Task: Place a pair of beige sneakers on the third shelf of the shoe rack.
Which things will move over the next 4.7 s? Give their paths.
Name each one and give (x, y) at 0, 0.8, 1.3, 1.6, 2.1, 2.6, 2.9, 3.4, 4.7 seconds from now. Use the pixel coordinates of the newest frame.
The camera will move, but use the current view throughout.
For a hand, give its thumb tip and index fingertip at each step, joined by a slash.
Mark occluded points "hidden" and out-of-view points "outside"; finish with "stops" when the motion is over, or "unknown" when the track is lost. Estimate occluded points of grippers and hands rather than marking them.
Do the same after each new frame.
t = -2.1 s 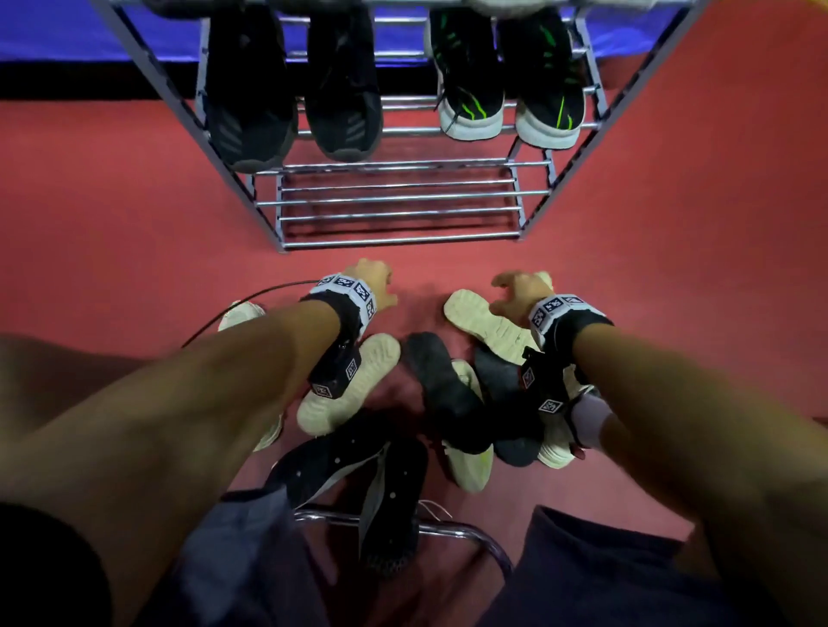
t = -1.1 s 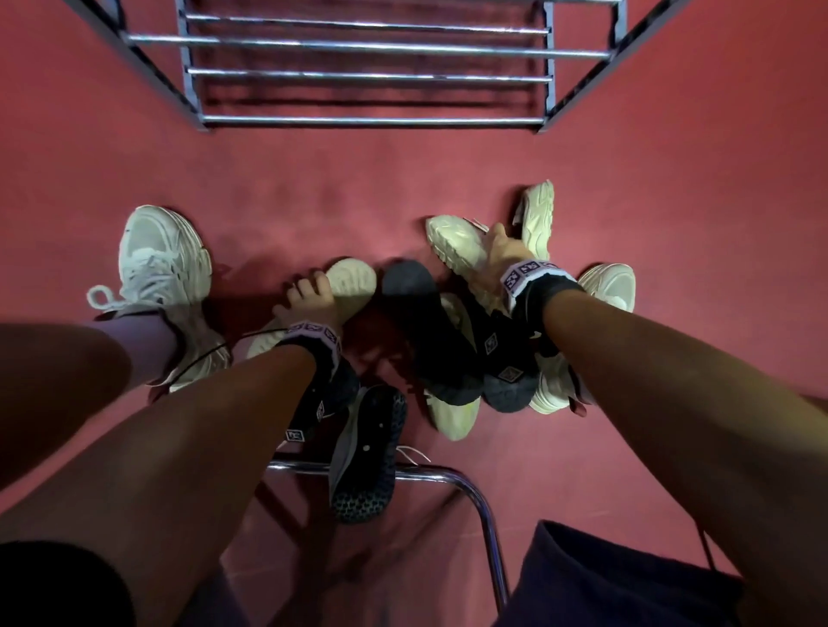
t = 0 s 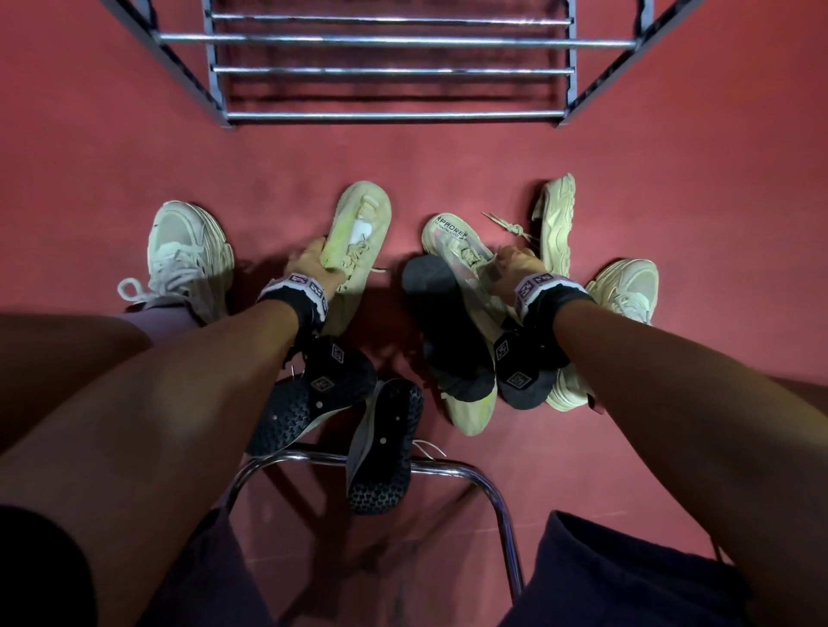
cream sneaker with grey and pink trim: (468, 271) (468, 289) (468, 289) (468, 289) (468, 289) (478, 274) (473, 262) (425, 231) (249, 44)
cream sneaker with grey and pink trim: (555, 225) (584, 223) (552, 236) (527, 245) (518, 258) (535, 249) (535, 249) (518, 207) (314, 25)
left hand: (342, 271)/(332, 246) (446, 261)/(449, 260) (350, 269)/(324, 248) (386, 257)/(377, 265) (453, 274)/(430, 254) (491, 275)/(458, 231) (476, 282)/(451, 261) (404, 235)/(401, 211) (237, 25)/outside
right hand: (482, 269)/(491, 253) (571, 274)/(596, 260) (570, 258)/(565, 250) (550, 273)/(542, 255) (535, 292)/(524, 269) (533, 288)/(531, 278) (539, 284)/(537, 271) (529, 233)/(521, 218) (330, 41)/(369, 9)

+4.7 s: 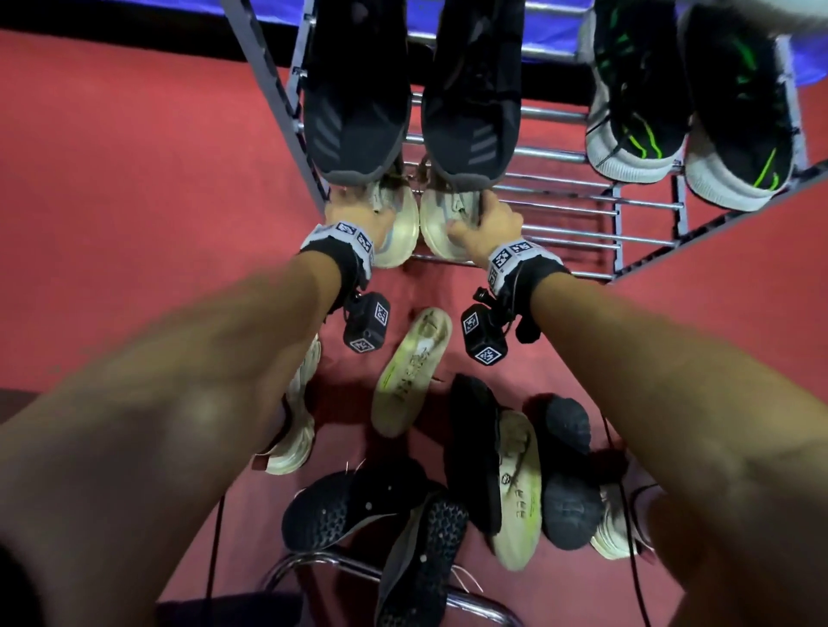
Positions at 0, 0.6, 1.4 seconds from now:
cream sneaker with grey and pink trim: (392, 217) (394, 194) (381, 194)
cream sneaker with grey and pink trim: (449, 220) (443, 200) (448, 199)
left hand: (389, 207)/(347, 181) (387, 242)/(366, 169) (380, 269)/(379, 221)
right hand: (449, 222)/(476, 204) (425, 240)/(467, 195) (445, 268)/(478, 208)

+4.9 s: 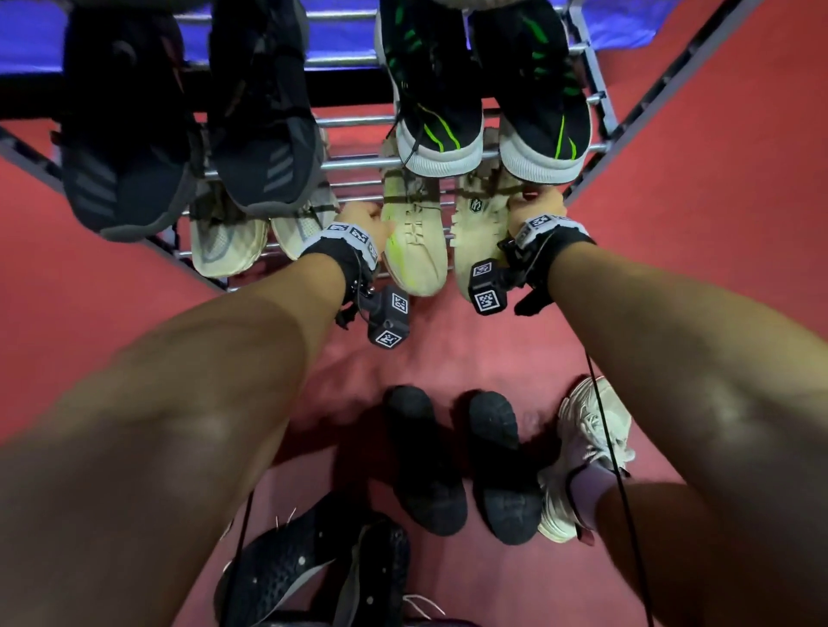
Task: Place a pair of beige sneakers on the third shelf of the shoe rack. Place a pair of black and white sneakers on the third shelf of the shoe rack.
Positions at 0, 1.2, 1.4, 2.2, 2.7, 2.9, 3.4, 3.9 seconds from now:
beige sneaker with lime stripe: (414, 230) (426, 200) (429, 196) (423, 205) stops
beige sneaker with lime stripe: (479, 226) (493, 191) (493, 188) (501, 205) stops
black sneaker with white pattern: (503, 467) (503, 467) (503, 467) (503, 467) (503, 467) (503, 467) (487, 455) (457, 374)
black sneaker with white pattern: (424, 459) (424, 459) (424, 459) (424, 459) (424, 459) (424, 459) (429, 458) (436, 486)
left hand: (396, 222)/(387, 220) (457, 263)/(432, 212) (461, 241)/(421, 211) (420, 307)/(415, 255) (419, 409)/(431, 382) (406, 428)/(423, 386) (413, 423)/(404, 392) (439, 371)/(442, 383)
right hand: (521, 198)/(520, 194) (464, 212)/(510, 187) (470, 214)/(507, 189) (493, 300)/(521, 249) (492, 415)/(506, 377) (492, 437)/(512, 400) (472, 433)/(473, 403) (473, 392)/(452, 354)

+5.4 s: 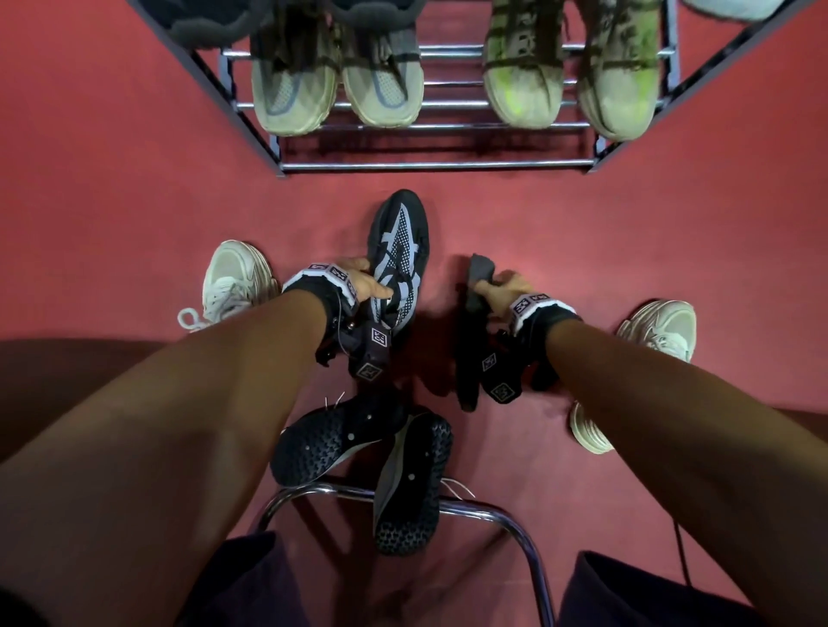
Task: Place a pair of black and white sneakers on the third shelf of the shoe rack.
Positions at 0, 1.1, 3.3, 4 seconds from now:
black sneaker with white pattern: (397, 265) (365, 269) (323, 167) (316, 162)
black sneaker with white pattern: (474, 332) (425, 315) (384, 160) (382, 160)
left hand: (395, 299)/(374, 273) (368, 303)/(344, 287) (302, 175)/(301, 181) (310, 172)/(293, 164)
right hand: (469, 287)/(483, 291) (430, 331)/(433, 318) (393, 184)/(406, 155) (391, 185)/(411, 154)

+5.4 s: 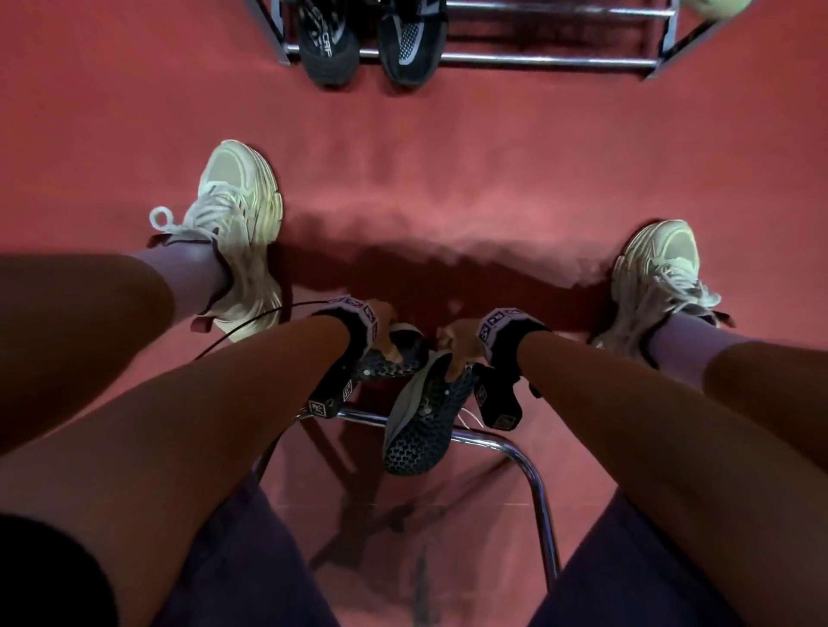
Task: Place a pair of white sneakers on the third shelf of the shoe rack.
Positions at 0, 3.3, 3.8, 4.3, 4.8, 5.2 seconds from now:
white sneaker with black sole: (388, 353) (523, 77) (524, 65) (539, 38) stops
white sneaker with black sole: (427, 411) (605, 69) (603, 70) (615, 52) (629, 31) (671, 23)
left hand: (397, 358)/(388, 337) (507, 62)/(493, 59) (518, 134)/(502, 107) (528, 73)/(519, 39) (544, 57)/(515, 40) outside
right hand: (446, 382)/(451, 355) (634, 66)/(634, 45) (587, 130)/(593, 127) unknown

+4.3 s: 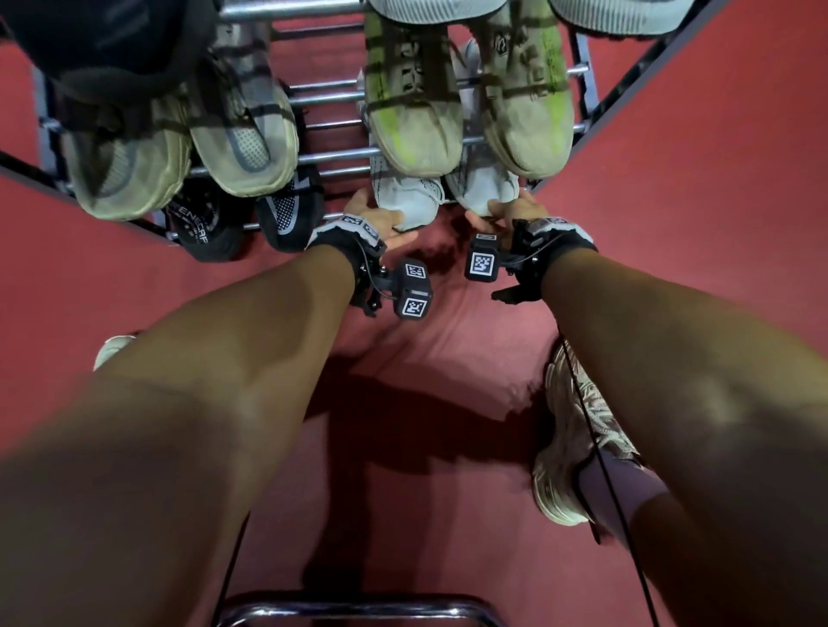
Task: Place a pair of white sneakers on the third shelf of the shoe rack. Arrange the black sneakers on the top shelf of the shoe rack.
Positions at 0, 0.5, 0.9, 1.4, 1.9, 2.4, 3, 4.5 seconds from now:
white sneaker with black sole: (408, 191) (408, 191) (392, 201) stops
left hand: (405, 221)/(391, 193) (408, 214)/(384, 198) (410, 195)/(383, 182) unknown

